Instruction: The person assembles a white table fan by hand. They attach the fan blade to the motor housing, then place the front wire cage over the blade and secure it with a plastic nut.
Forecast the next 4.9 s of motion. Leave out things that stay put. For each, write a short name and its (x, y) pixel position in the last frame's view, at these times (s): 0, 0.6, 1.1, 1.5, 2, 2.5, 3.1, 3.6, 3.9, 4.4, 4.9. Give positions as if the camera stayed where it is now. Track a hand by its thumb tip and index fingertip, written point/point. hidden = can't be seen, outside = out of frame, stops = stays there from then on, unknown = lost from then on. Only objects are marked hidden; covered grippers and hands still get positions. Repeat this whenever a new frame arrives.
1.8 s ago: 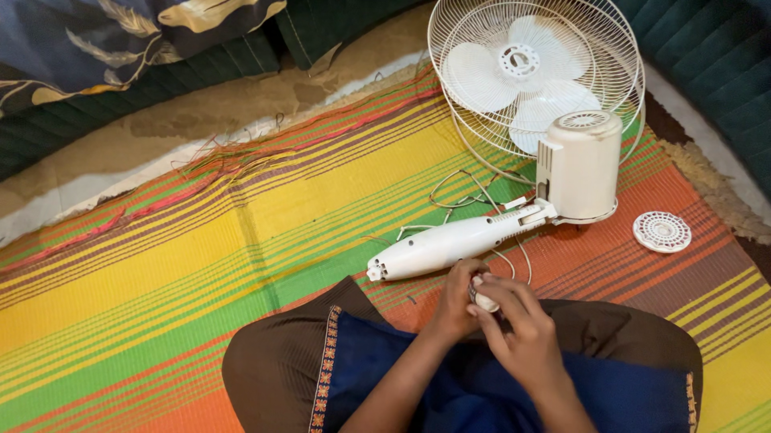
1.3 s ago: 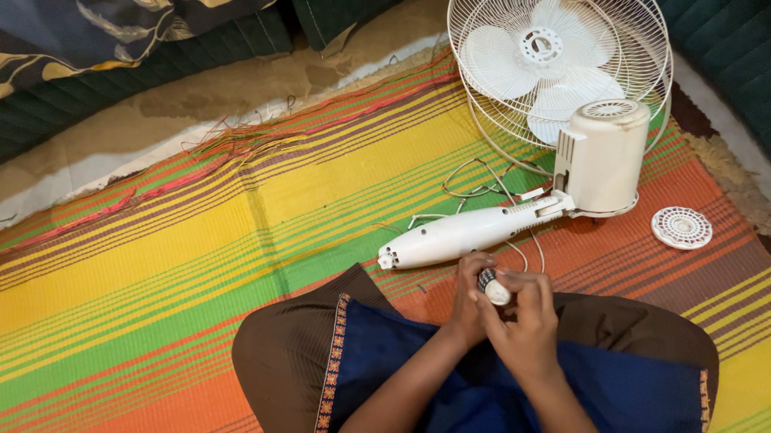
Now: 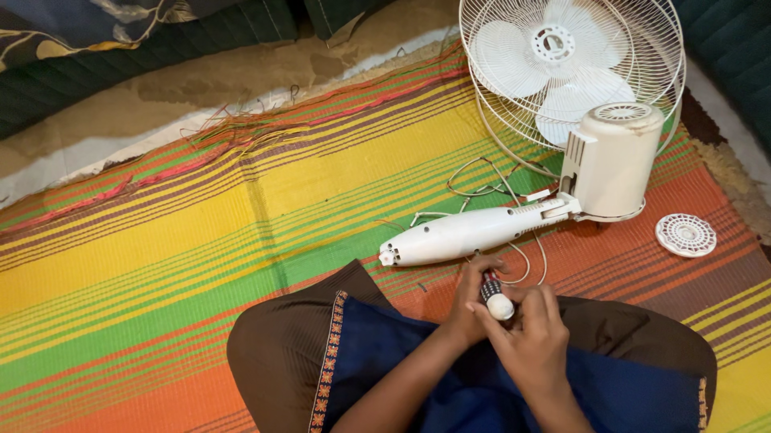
screwdriver with stars-and-stripes handle: (493, 292) (487, 275) (353, 248) (321, 243) (335, 237) (337, 237) (349, 240) (359, 245) (373, 247) (365, 235) (366, 228)
left hand: (516, 300)/(497, 267) (520, 279)/(492, 264) (373, 236)/(350, 229) (326, 222)/(312, 224) (348, 219)/(336, 223) (357, 220)/(341, 223) (371, 224)/(355, 227) (386, 232)/(370, 236) (404, 246)/(381, 238) (392, 239)/(362, 220) (381, 233)/(351, 212)
right hand: (478, 304)/(510, 292) (548, 279)/(546, 270) (511, 263)/(514, 258) (460, 269)/(475, 252) (437, 265)/(436, 229) stops

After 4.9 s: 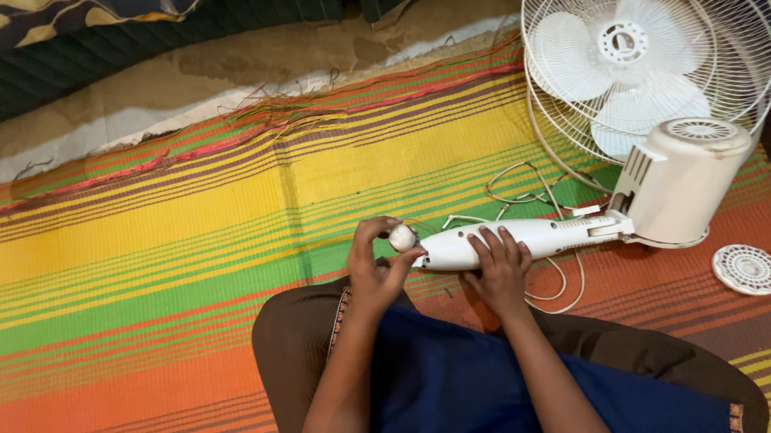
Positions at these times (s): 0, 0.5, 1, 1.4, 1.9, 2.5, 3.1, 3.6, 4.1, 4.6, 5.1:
screwdriver with stars-and-stripes handle: (407, 239) (417, 241) (412, 247) (404, 240) (400, 257) (389, 269) (392, 268) (399, 271) (403, 266) (407, 254) (403, 245)
left hand: (423, 246)/(393, 221) (423, 249)/(411, 223) (421, 256)/(410, 234) (406, 247)/(402, 230) (415, 250)/(398, 235) (406, 259)/(385, 260) (413, 259)/(389, 255) (420, 264)/(402, 261) (424, 276)/(406, 251) (417, 262)/(408, 240) (391, 249)/(394, 232)

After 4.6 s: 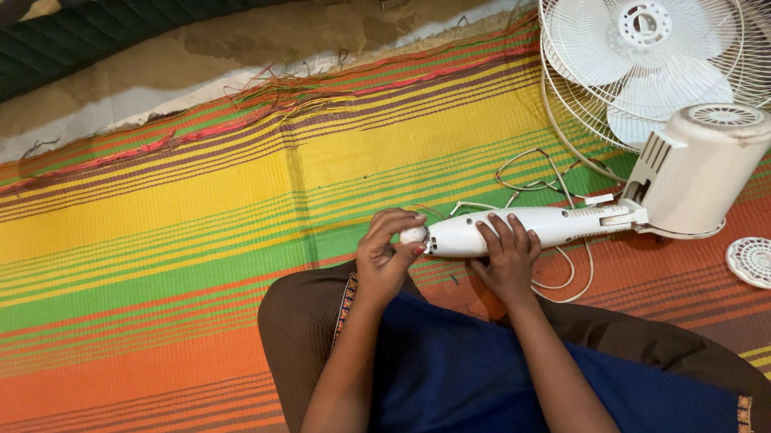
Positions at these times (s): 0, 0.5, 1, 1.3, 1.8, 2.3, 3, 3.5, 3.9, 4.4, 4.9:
screwdriver with stars-and-stripes handle: (417, 236) (413, 226) (409, 228) (410, 239) (420, 233) (419, 225) (422, 218) (420, 223) (416, 232) (400, 250) (395, 254)
left hand: (427, 245)/(418, 221) (401, 230)/(404, 214) (394, 233)/(400, 216) (435, 243)/(402, 235) (434, 236)/(418, 236) (414, 227)/(402, 209) (413, 225)/(411, 201) (424, 230)/(408, 212) (431, 233)/(407, 215) (411, 239)/(411, 240) (385, 259)/(400, 277)

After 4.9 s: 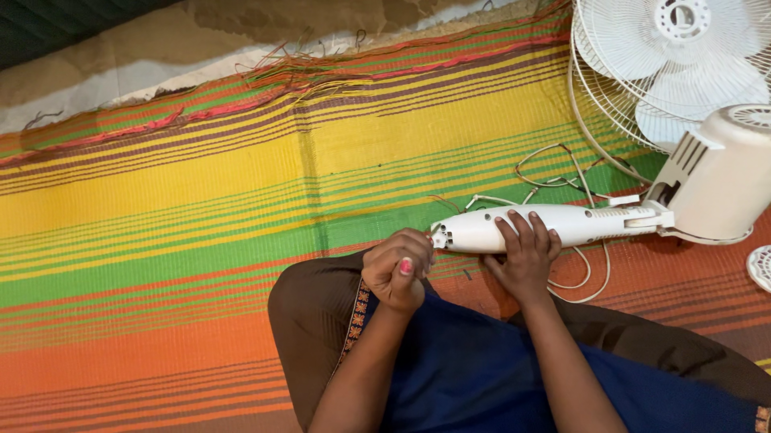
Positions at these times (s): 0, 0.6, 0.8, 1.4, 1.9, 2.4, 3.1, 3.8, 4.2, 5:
screwdriver with stars-and-stripes handle: (418, 250) (428, 244) (430, 243) (428, 239) (440, 224) (437, 222) (441, 232) (435, 239) (419, 236) (425, 213)
left hand: (408, 255)/(421, 274) (429, 247)/(433, 267) (437, 247)/(438, 268) (447, 230)/(439, 234) (438, 224)/(430, 213) (451, 224)/(432, 217) (457, 233)/(434, 231) (431, 246)/(435, 231) (440, 232)/(406, 225) (414, 220)/(408, 195)

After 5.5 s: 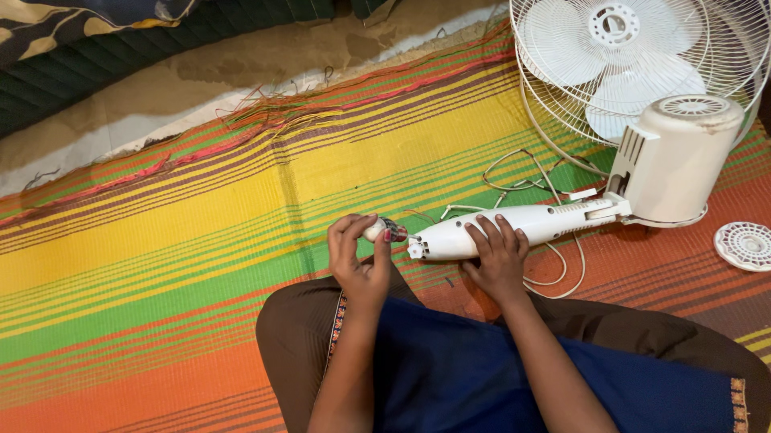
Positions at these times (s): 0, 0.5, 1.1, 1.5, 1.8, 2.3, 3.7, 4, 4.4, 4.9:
screwdriver with stars-and-stripes handle: (388, 231) (388, 246) (391, 253) (399, 260) (400, 259) (389, 241) (424, 246) (429, 250) (417, 253) hidden
left hand: (384, 231)/(373, 219) (388, 246)/(389, 243) (362, 255)/(380, 245) (353, 258)/(399, 257) (349, 241)/(394, 242) (355, 211)/(388, 210) (400, 223)/(405, 227) stops
right hand: (465, 264)/(469, 227) (464, 264)/(469, 227) (464, 265)/(469, 228) (464, 265)/(469, 227) (457, 265)/(468, 222) (405, 283)/(372, 250) (442, 255)/(448, 248) (433, 265)/(450, 259) (427, 284)/(411, 253) (442, 288)/(423, 242)

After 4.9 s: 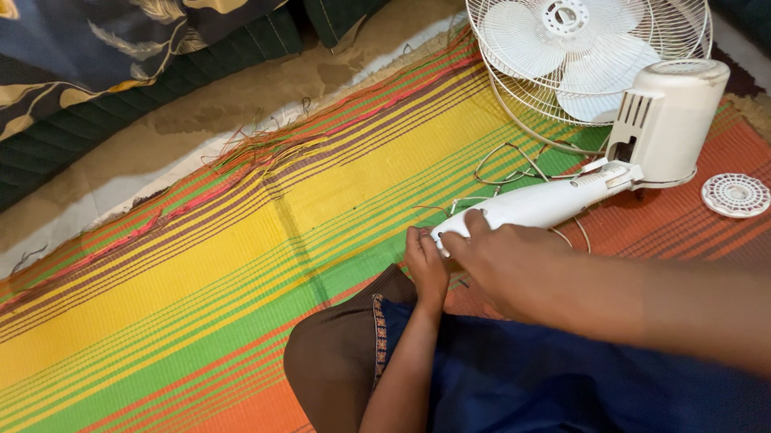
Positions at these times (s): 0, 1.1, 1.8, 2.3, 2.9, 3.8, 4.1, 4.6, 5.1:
screwdriver with stars-and-stripes handle: hidden (474, 247) (475, 249) (479, 254) (572, 241) (616, 260) (610, 259) stops
white fan motor housing with stem: (602, 185) (603, 184) (603, 184) (604, 183) (609, 183) (542, 200) (569, 188) (564, 186) (588, 191)
left hand: (424, 233)/(432, 234) (424, 232)/(432, 232) (423, 234)/(430, 234) (423, 235)/(429, 237) (424, 233)/(430, 232) (427, 242)/(409, 239) (485, 241)/(462, 216) (570, 208)/(565, 168) (587, 217)/(564, 171)
right hand: (497, 283)/(466, 240) (509, 277)/(483, 252) (506, 275)/(492, 250) (503, 278)/(479, 243) (580, 275)/(591, 225) (589, 260)/(595, 251) (632, 206)/(647, 194) (612, 183)/(619, 170) (657, 180)/(670, 165)

